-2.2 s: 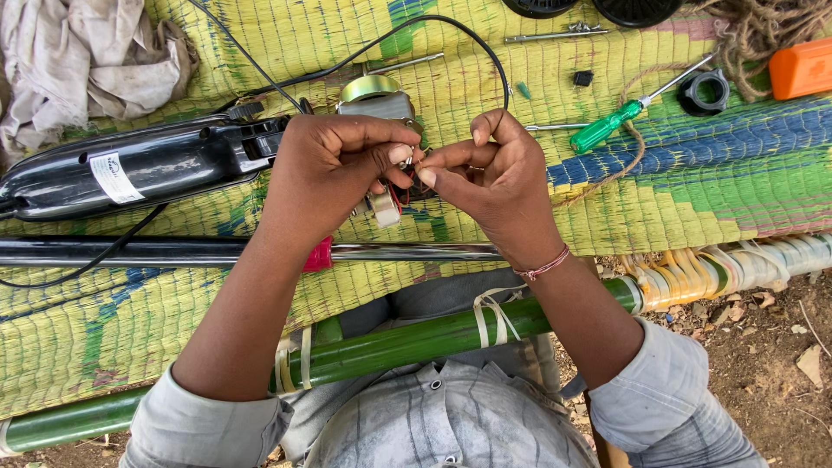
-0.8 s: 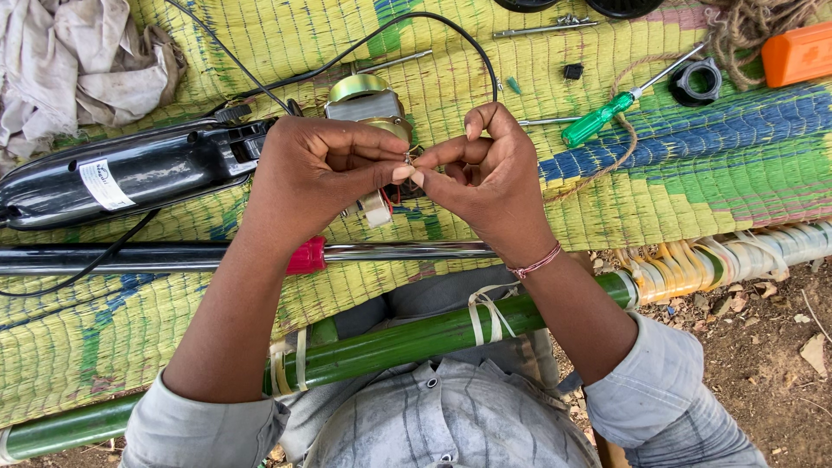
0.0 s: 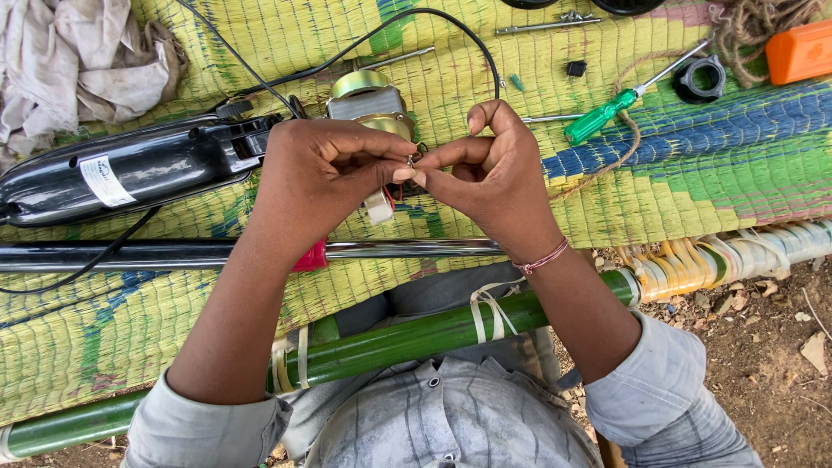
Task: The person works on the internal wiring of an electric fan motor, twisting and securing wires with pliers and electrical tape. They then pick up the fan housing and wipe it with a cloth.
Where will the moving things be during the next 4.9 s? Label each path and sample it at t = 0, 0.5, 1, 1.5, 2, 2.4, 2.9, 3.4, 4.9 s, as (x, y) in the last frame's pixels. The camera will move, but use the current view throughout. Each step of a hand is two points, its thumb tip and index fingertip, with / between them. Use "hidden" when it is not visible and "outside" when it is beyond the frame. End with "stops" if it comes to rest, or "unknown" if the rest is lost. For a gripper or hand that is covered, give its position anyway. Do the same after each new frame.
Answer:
small green insulating sleeve: (516, 83) (516, 83) (516, 83) (516, 83) (516, 83) (516, 83) (516, 83) (516, 83) (412, 129)
left hand: (405, 168)/(405, 149) (410, 181)/(407, 166) (417, 179)/(405, 167) (388, 173)/(428, 146) (410, 171)/(426, 151) (400, 140)/(408, 121) (402, 164)/(391, 163) (405, 171)/(394, 163) (402, 167)/(376, 116)
right hand: (421, 171)/(465, 130) (424, 183)/(465, 134) (428, 172)/(481, 132) (431, 166)/(481, 127) (432, 168)/(462, 127) (425, 169)/(464, 127) (429, 167)/(465, 123) (505, 94)/(511, 82) (439, 125)/(430, 114)

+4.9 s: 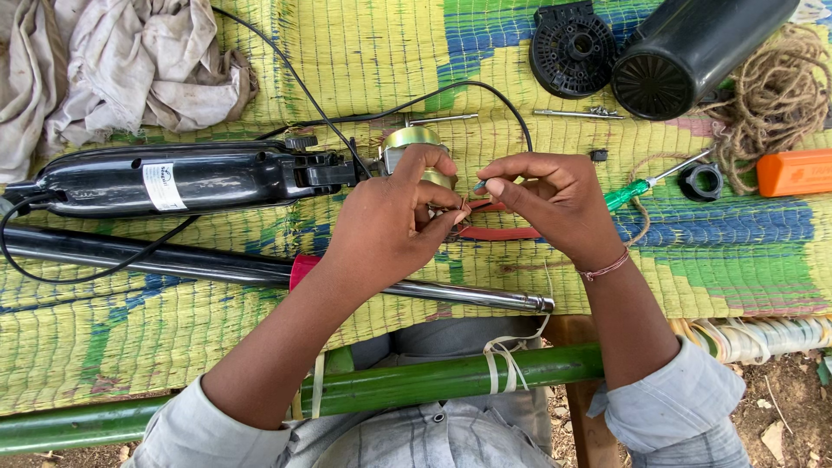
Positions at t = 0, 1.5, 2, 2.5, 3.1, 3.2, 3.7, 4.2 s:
small green insulating sleeve: (480, 186) (474, 194) (475, 206) (482, 212) (487, 216) (489, 215) (483, 219) (474, 219)
left hand: (460, 216)/(447, 169) (461, 220)/(448, 172) (457, 229)/(455, 186) (463, 224)/(452, 184) (462, 226)/(455, 188) (463, 230)/(456, 192) (470, 234)/(459, 204) (466, 233)/(455, 203)
right hand: (495, 184)/(485, 173) (491, 193)/(484, 180) (484, 207)/(485, 155) (498, 217)/(495, 155) (491, 229)/(490, 177) (492, 231)/(496, 170) (478, 239)/(477, 178) (486, 230)/(483, 208)

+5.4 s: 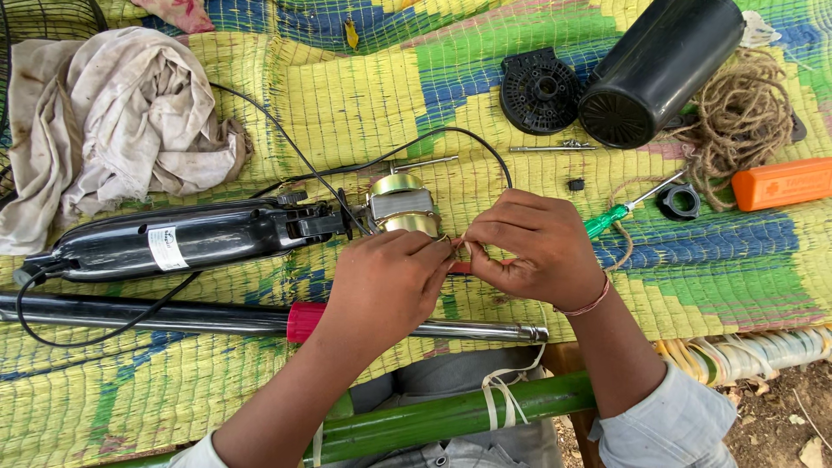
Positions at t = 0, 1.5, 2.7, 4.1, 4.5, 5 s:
bunch of thin motor wires: (452, 246) (426, 243) (425, 251) (430, 248) (433, 245) (431, 240)
left hand: (443, 264)/(445, 254) (419, 228)/(421, 206) (420, 236)/(421, 219) (421, 240)/(421, 229) stops
right hand: (469, 245)/(471, 238) (448, 247)/(444, 237) (437, 242)/(463, 214) (440, 239)/(465, 221) (442, 235)/(469, 225) (443, 229)/(468, 215)

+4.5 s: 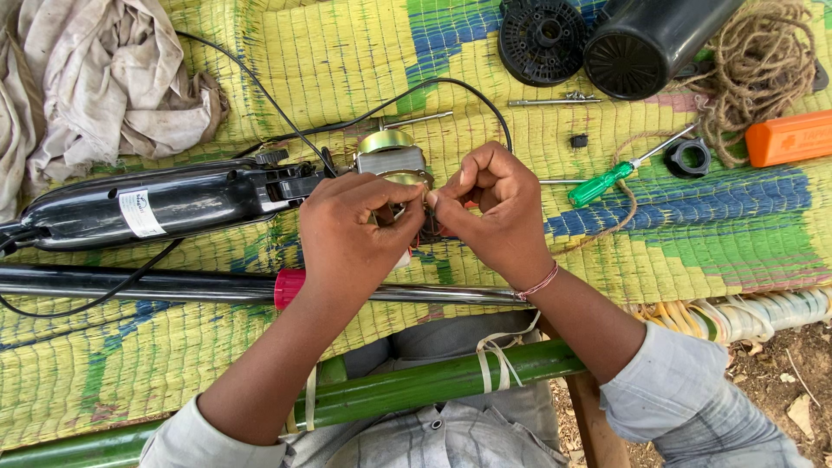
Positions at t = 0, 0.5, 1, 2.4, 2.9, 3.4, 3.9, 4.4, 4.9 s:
small green insulating sleeve: hidden hidden hidden hidden (435, 193) (430, 192) (429, 199) (427, 210) (425, 204)
bunch of thin motor wires: (426, 204) (424, 198) (425, 193) (427, 201) (424, 205) (421, 205) (420, 209) (421, 224) (414, 216)
left hand: (418, 198)/(416, 190) (413, 198)/(419, 184) (414, 197)/(414, 163) (421, 193)/(422, 179) (413, 196)/(417, 183) (410, 199)/(405, 193) (409, 207)/(404, 198) (389, 217)/(388, 215) (401, 210)/(408, 183)
right hand: (436, 194)/(464, 183) (437, 187)/(463, 171) (439, 184)/(465, 174) (440, 189)/(466, 169) (432, 208)/(449, 183) (434, 207)/(438, 187) (437, 206)/(436, 184) (434, 222)/(442, 198) (436, 219)/(439, 200)

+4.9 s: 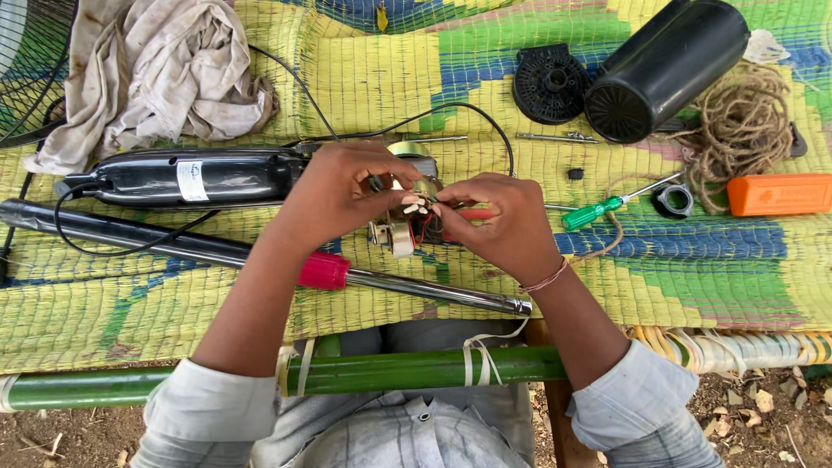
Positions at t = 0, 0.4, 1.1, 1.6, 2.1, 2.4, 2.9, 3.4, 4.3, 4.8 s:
left hand: (409, 200)/(418, 176) (418, 203)/(420, 182) (409, 191)/(413, 186) (414, 192)/(413, 187) (409, 193)/(409, 193) (403, 195)/(411, 191) (408, 192)/(412, 192) (413, 191)/(411, 191) (400, 191)/(404, 185) (415, 210)/(408, 201)
right hand: (438, 212)/(443, 196) (433, 208)/(437, 195) (431, 209)/(438, 195) (431, 203)/(435, 192) (429, 206)/(429, 191) (429, 206)/(429, 191) (427, 210)/(427, 194) (426, 210)/(427, 192) (428, 207)/(431, 190) (434, 203)/(440, 184)

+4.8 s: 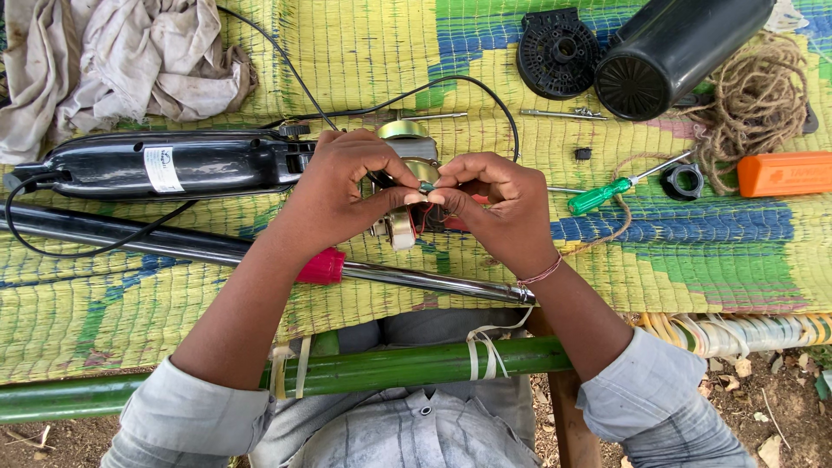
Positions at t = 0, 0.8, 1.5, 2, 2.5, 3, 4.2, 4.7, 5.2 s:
small green insulating sleeve: (426, 186) (422, 193) (420, 202) (419, 202) (418, 201) (415, 210) (419, 198) stops
left hand: (416, 201)/(408, 191) (412, 190)/(404, 189) (416, 206)/(406, 203) (412, 206)/(414, 195) (408, 195)/(412, 193) (407, 215)/(405, 204) (409, 195)/(408, 197) (413, 207)/(409, 197) (414, 204)/(416, 200)
right hand: (437, 194)/(443, 172) (426, 203)/(435, 187) (430, 211)/(450, 176) (429, 210)/(454, 178) (430, 209)/(457, 173) (425, 217)/(447, 189) (430, 209)/(432, 191) (425, 210)/(429, 194) (421, 215)/(429, 196)

